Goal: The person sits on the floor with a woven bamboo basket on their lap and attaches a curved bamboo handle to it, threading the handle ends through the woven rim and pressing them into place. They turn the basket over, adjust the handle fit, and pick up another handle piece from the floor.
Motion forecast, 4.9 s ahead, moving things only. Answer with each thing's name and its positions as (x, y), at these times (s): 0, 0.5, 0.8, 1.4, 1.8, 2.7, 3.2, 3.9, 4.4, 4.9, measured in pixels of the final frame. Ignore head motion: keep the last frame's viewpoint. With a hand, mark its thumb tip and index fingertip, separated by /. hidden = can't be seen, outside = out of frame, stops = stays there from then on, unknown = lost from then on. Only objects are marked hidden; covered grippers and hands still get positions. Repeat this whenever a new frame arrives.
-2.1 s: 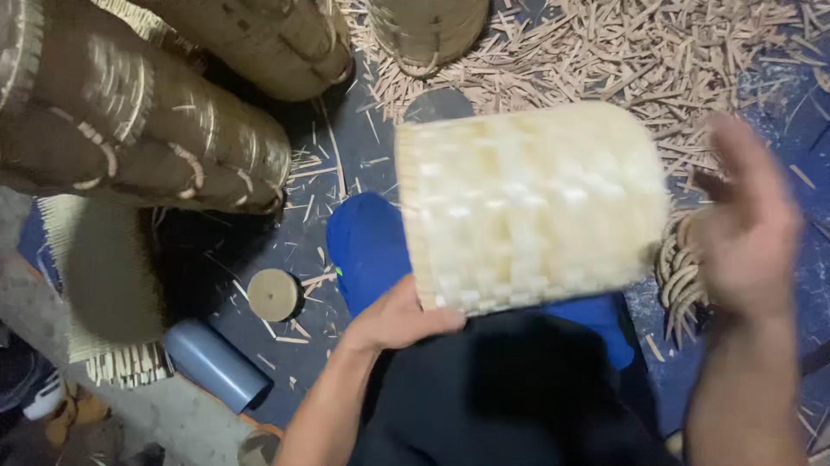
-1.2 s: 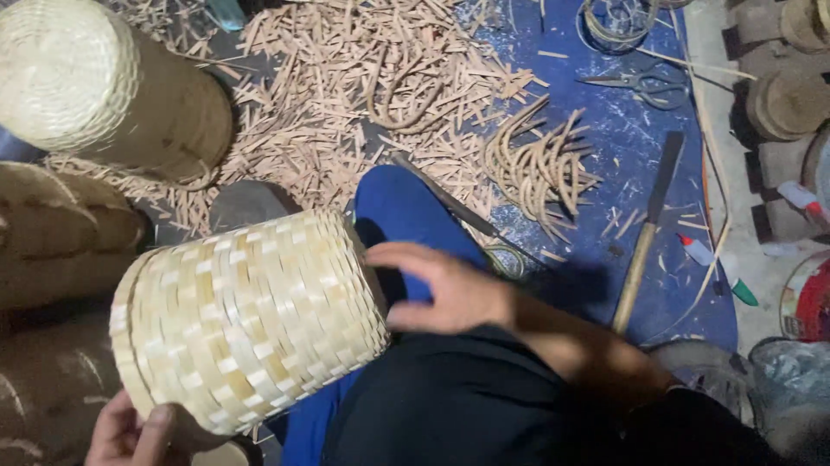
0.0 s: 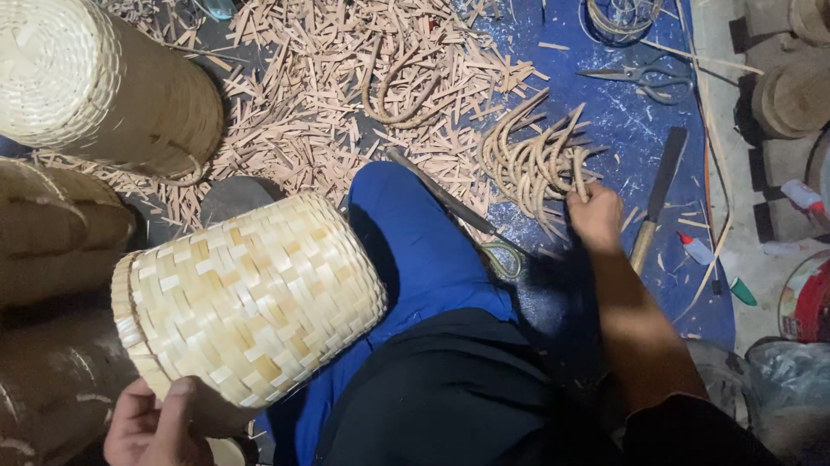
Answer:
woven bamboo basket: (249, 306) (260, 307) (249, 320) (286, 301) (305, 321) (255, 420) (254, 367) (250, 420) (232, 431) (232, 431)
curved bamboo handle: (578, 175) (640, 152) (537, 104) (435, 143) (321, 166) (253, 383) (285, 355) (244, 235) (236, 130) outside
left hand: (185, 383)/(175, 370) (185, 380)/(180, 366) (138, 403)/(142, 389) (176, 395)/(192, 361) (189, 387)/(194, 351) (110, 342)/(134, 337) (67, 360)/(87, 354) (139, 385)/(137, 373) (108, 425)/(112, 401) (104, 428)/(107, 384)
right hand: (570, 193)/(577, 189) (627, 181)/(635, 188) (553, 165)/(561, 158) (443, 163)/(455, 155) (340, 217)/(345, 199) outside/(217, 399) (320, 398)/(331, 362) (254, 247)/(203, 211) (89, 154)/(72, 151) outside

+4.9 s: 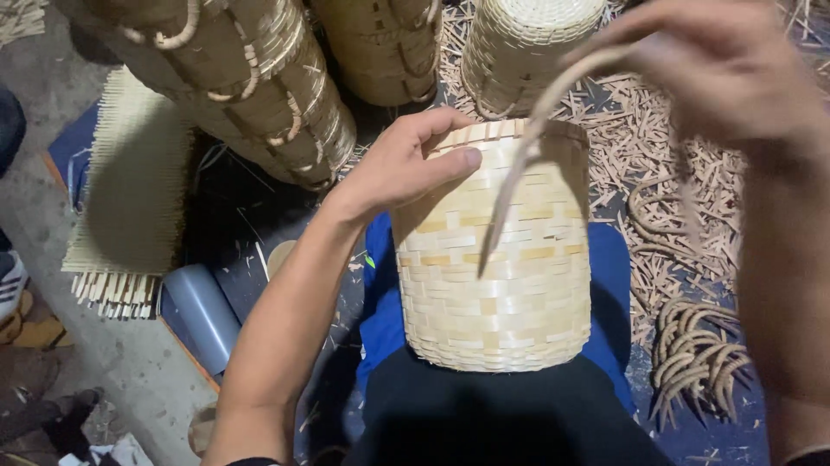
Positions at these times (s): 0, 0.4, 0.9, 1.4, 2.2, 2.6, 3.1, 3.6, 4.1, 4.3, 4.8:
woven bamboo basket: (493, 246) (496, 244) (501, 242) (543, 239) (603, 231) (598, 230) (588, 228) (583, 231) (580, 234) (578, 235) (590, 242)
curved bamboo handle: (622, 54) (536, 115) (534, 123) (614, 134) (725, 121) (676, 124) (647, 121) (645, 137) (628, 143) (621, 154) (610, 148)
left hand: (476, 159)/(480, 141) (484, 191)/(480, 127) (495, 191)/(491, 122) (535, 254)/(534, 215) (588, 249)/(578, 207) (585, 253)/(575, 210) (566, 279)/(556, 241) (567, 284)/(550, 248) (565, 288)/(546, 251) (563, 288)/(543, 248) (597, 164)/(596, 103)
right hand: (648, 47)/(614, 55) (537, 117)/(516, 115) (531, 127)/(516, 114) (617, 133)/(606, 121) (738, 117)/(723, 122) (680, 125)/(669, 122) (654, 125)/(643, 121) (648, 144)/(639, 134) (630, 148)/(621, 139) (626, 161)/(614, 155) (619, 153)/(610, 138)

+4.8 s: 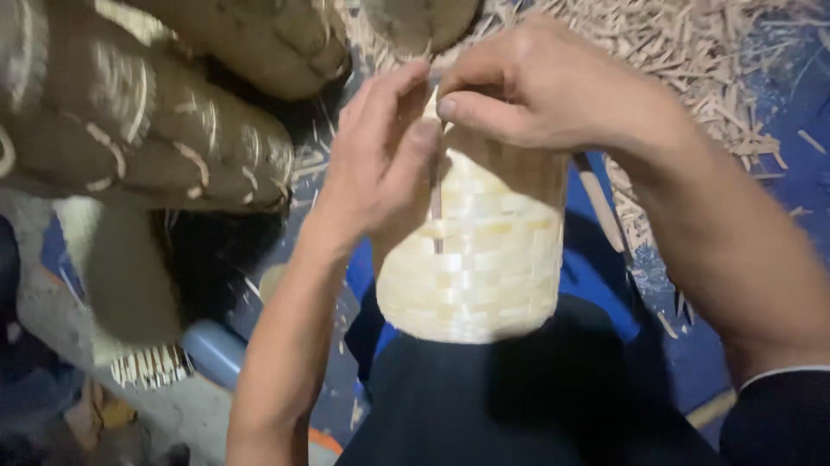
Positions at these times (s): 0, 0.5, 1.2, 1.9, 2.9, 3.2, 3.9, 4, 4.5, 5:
woven bamboo basket: (469, 217) (456, 209) (458, 202) (458, 206) (440, 216) (449, 206) (457, 201) (459, 201) (460, 212) (457, 218)
curved bamboo handle: (450, 110) (439, 103) (442, 95) (459, 93) (453, 98) (441, 96) (439, 96) (441, 94) (454, 81) (399, 86)
left hand: (436, 138)/(410, 70) (397, 102)/(398, 79) (409, 87)/(416, 72) (428, 96)/(429, 74) (429, 106)/(437, 82) (409, 95)/(418, 76) (408, 92)/(419, 77) (411, 92)/(422, 76) (412, 85)/(434, 72) (356, 73)/(410, 86)
right hand: (463, 112)/(456, 92) (487, 194)/(453, 114) (470, 185)/(460, 100) (488, 157)/(476, 99) (512, 154)/(497, 97) (497, 182)/(478, 102) (475, 194)/(466, 110) (477, 194)/(468, 109) (474, 119)/(488, 92) (407, 95)/(427, 87)

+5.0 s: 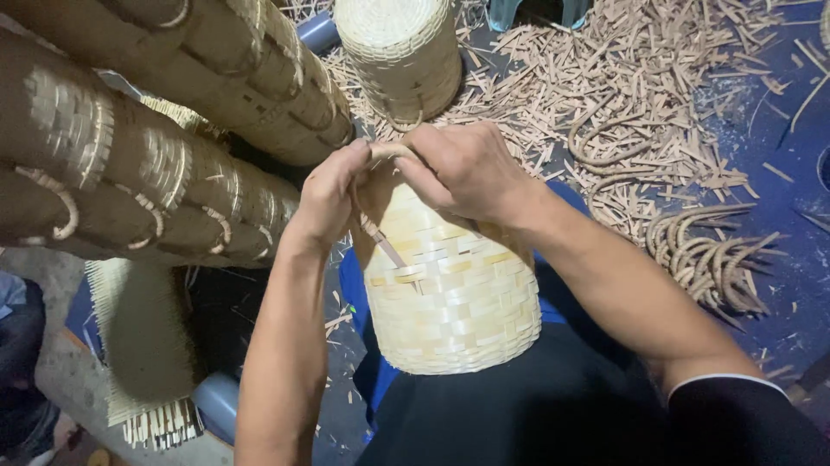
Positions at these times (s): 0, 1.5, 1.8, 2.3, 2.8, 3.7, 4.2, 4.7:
woven bamboo basket: (447, 259) (476, 256) (476, 252) (471, 268) (461, 273) (472, 263) (480, 251) (513, 257)
curved bamboo handle: (392, 151) (462, 150) (466, 150) (467, 169) (452, 174) (462, 159) (450, 151) (464, 159)
left hand: (357, 143)/(402, 150) (434, 122)/(429, 164) (445, 122)/(434, 160) (435, 210)/(434, 159) (440, 230)/(435, 171) (439, 200)/(408, 174) (419, 202)/(394, 177) (437, 242)/(408, 185)
right hand: (398, 158)/(414, 151) (473, 169)/(503, 184) (477, 169)/(506, 183) (478, 159)/(469, 154) (458, 169)/(451, 165) (479, 173)/(513, 185) (514, 119)/(516, 126) (519, 141)/(505, 134)

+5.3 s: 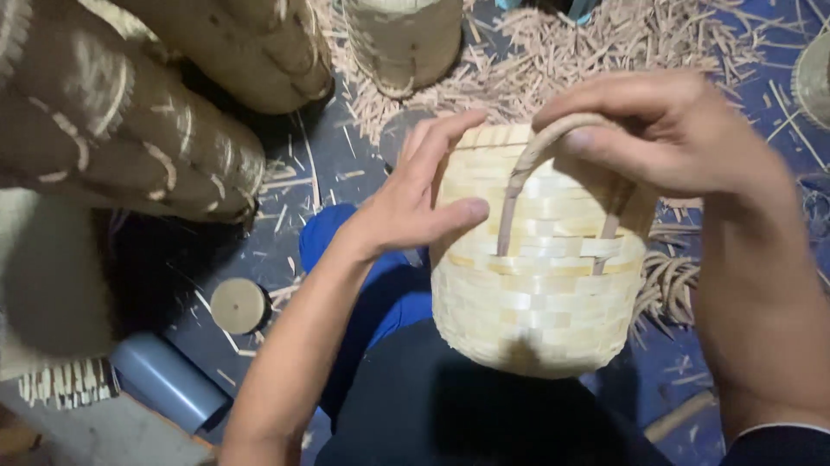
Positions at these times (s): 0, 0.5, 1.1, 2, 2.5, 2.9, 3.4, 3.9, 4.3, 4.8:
woven bamboo basket: (542, 249) (471, 246) (465, 245) (472, 233) (468, 242) (473, 237) (431, 256) (435, 242) (478, 231) (474, 239)
curved bamboo handle: (571, 124) (508, 153) (490, 148) (487, 154) (475, 169) (476, 173) (441, 147) (413, 142) (373, 244) (374, 250)
left hand: (482, 203)/(481, 121) (465, 188)/(462, 128) (467, 222)/(438, 129) (469, 297)/(444, 257) (480, 312)/(449, 271) (484, 302)/(447, 261) (390, 197)/(385, 128) (392, 242)/(363, 161) (421, 295)/(363, 242) (410, 250)/(399, 227)
right hand: (572, 142)/(547, 122) (517, 148)/(498, 147) (486, 137)/(467, 132) (481, 153)/(469, 148) (469, 165)/(465, 174) (470, 172)/(465, 178) (445, 128)/(420, 113) (502, 110)/(483, 94) (485, 196)/(466, 144) (473, 226)/(452, 161)

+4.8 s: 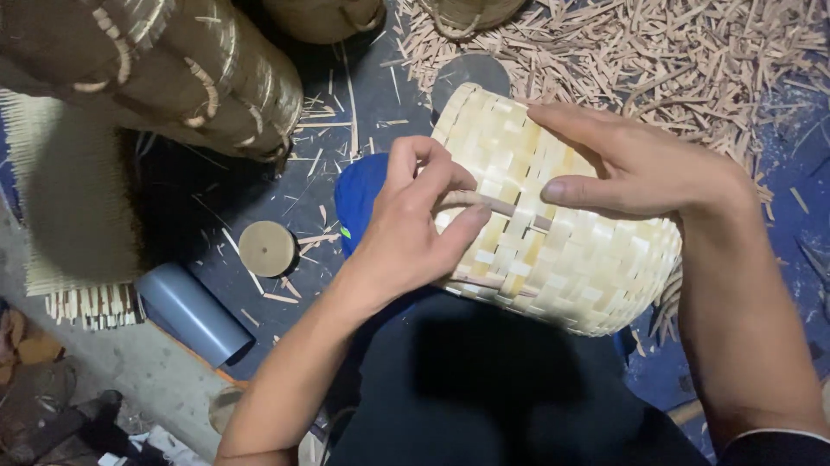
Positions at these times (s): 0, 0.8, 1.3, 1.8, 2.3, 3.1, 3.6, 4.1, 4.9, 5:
woven bamboo basket: (551, 214) (556, 222) (547, 220) (557, 218) (544, 213) (537, 224) (547, 210) (556, 208) (561, 210) (547, 209)
curved bamboo handle: (434, 207) (445, 241) (439, 219) (436, 201) (428, 200) (426, 293) (438, 271) (447, 274) (450, 283) (446, 282)
left hand: (478, 215)/(468, 185) (481, 246)/(479, 225) (471, 236)/(475, 205) (483, 280)/(471, 247) (478, 271)/(465, 227) (457, 238)/(483, 195) (467, 217)/(496, 189) (475, 219)/(494, 186) (483, 218)/(503, 183) (473, 212)/(499, 177)
right hand: (550, 197)/(536, 113) (550, 188)/(506, 116) (537, 166)/(496, 109) (572, 132)/(535, 121) (558, 137)/(525, 122) (557, 184)/(535, 128) (529, 268)/(550, 157) (535, 265)/(566, 167) (569, 240)/(584, 187) (598, 254)/(603, 205)

